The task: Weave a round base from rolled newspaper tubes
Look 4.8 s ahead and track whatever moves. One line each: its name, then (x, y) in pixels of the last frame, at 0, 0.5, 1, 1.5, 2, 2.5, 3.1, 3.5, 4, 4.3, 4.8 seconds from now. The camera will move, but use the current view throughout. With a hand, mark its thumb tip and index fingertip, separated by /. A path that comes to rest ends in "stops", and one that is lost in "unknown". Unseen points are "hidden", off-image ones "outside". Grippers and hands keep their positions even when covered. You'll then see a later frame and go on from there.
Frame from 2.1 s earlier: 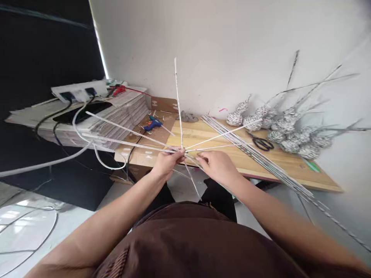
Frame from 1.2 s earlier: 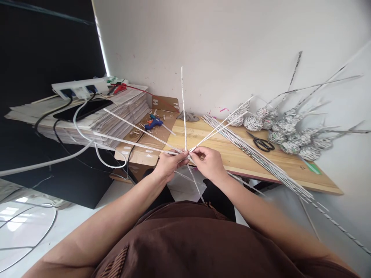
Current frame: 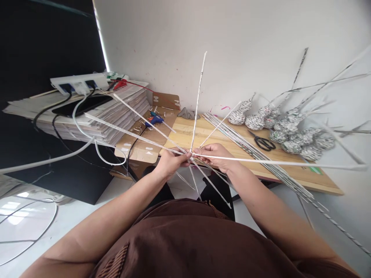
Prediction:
star-shaped woven base of newspaper tubes: (191, 154) (187, 153) (188, 153) (183, 151) (181, 148) (192, 149) (202, 151) (198, 155) stops
left hand: (195, 155)/(191, 154) (193, 151)/(188, 152) (194, 150)/(189, 151) (189, 146)/(183, 147) (185, 143)/(179, 144) (196, 145)/(191, 147) (197, 173)/(195, 179) (196, 157)/(193, 152) (198, 155)/(192, 152) stops
right hand: (193, 152)/(197, 158) (194, 158)/(191, 157) (195, 157)/(191, 159) (197, 163)/(195, 160) (211, 173)/(205, 169) (193, 152)/(190, 147) (205, 147)/(203, 153) (199, 152)/(197, 155) (196, 155)/(196, 156) (197, 155)/(198, 156) (197, 155)/(201, 158)

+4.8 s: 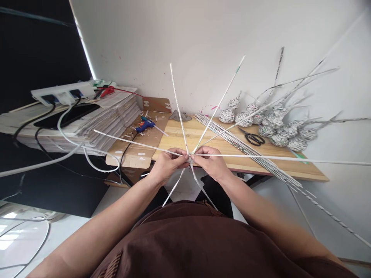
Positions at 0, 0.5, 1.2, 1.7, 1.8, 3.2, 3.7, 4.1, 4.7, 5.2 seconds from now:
right hand: (191, 156)/(194, 158) (191, 156)/(195, 159) (190, 151)/(191, 153) (191, 148)/(191, 151) (192, 147)/(192, 151) (192, 151)/(193, 156) (191, 162)/(193, 160) (191, 168)/(192, 163) (190, 179)/(190, 159) (198, 154)/(192, 162)

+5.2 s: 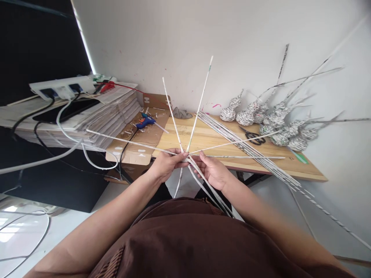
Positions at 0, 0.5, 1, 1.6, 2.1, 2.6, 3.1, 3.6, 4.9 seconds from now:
star-shaped woven base of newspaper tubes: (187, 157) (184, 155) (184, 156) (183, 154) (182, 154) (171, 146) (172, 146) (173, 145) (181, 138)
left hand: (190, 154)/(185, 155) (189, 152)/(182, 153) (188, 153)/(181, 154) (189, 153)/(182, 152) (187, 152)/(183, 149) (176, 143)/(172, 140) (176, 144)/(172, 140) (175, 144)/(167, 142) (176, 152)/(174, 154)
right hand: (199, 152)/(192, 159) (193, 166)/(189, 162) (196, 167)/(191, 164) (191, 156)/(188, 156) (188, 157)/(187, 157) (176, 145)/(179, 152) (179, 144)/(180, 146) (184, 141)/(184, 143) (185, 134)/(183, 136)

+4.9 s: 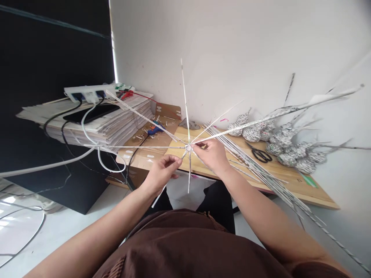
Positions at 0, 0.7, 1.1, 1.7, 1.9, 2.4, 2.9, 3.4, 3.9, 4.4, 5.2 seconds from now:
star-shaped woven base of newspaper tubes: (189, 148) (187, 148) (189, 149) (189, 151) (189, 151) (188, 153) (188, 152) (189, 153) (190, 154) (190, 153) (189, 156)
left hand: (183, 161)/(181, 163) (189, 145)/(186, 145) (190, 147)/(186, 147) (190, 151)/(186, 149) (189, 150)/(186, 150) (189, 150)/(184, 151) (189, 151)/(182, 152) (189, 152)/(182, 153) (190, 152)/(182, 152) (193, 153)/(187, 151) (189, 152)/(184, 150)
right hand: (193, 145)/(191, 146) (191, 147)/(188, 150) (193, 148)/(190, 150) (191, 145)/(192, 147) (191, 146)/(192, 147) (191, 153)/(190, 153) (192, 151)/(191, 152) (192, 151)/(193, 152) (191, 151)/(190, 148) (191, 147)/(192, 144) (191, 156)/(194, 158)

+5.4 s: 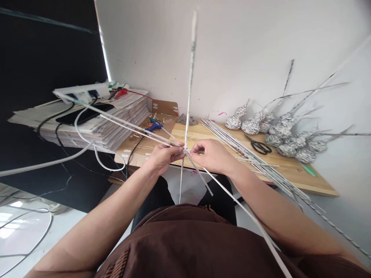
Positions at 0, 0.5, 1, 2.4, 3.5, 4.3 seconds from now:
star-shaped woven base of newspaper tubes: (185, 151) (187, 158) (188, 160) (185, 153) (181, 143) (188, 149)
left hand: (185, 149)/(182, 145) (190, 153)/(188, 152) (191, 156)/(190, 152) (188, 150)/(184, 146) (183, 141)/(180, 136) (189, 146)/(182, 142)
right hand: (193, 155)/(193, 157) (195, 161)/(195, 162) (200, 165)/(205, 169) (192, 153)/(192, 159) (194, 173)/(191, 165) (190, 154)/(186, 148)

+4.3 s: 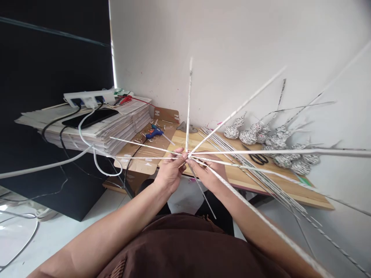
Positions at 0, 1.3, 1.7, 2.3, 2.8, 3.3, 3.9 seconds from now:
star-shaped woven base of newspaper tubes: (188, 156) (198, 160) (200, 160) (198, 156) (196, 152) stops
left hand: (188, 153)/(181, 150) (199, 157)/(195, 156) (200, 158)/(196, 158) (198, 154)/(194, 154) (197, 149)/(191, 151) (195, 150)/(191, 149) (194, 148)/(192, 148)
right hand: (190, 161)/(186, 156) (199, 155)/(200, 158) (201, 157)/(200, 159) (199, 153)/(199, 155) (196, 149)/(196, 151) (195, 147)/(194, 149) (194, 146)/(195, 148)

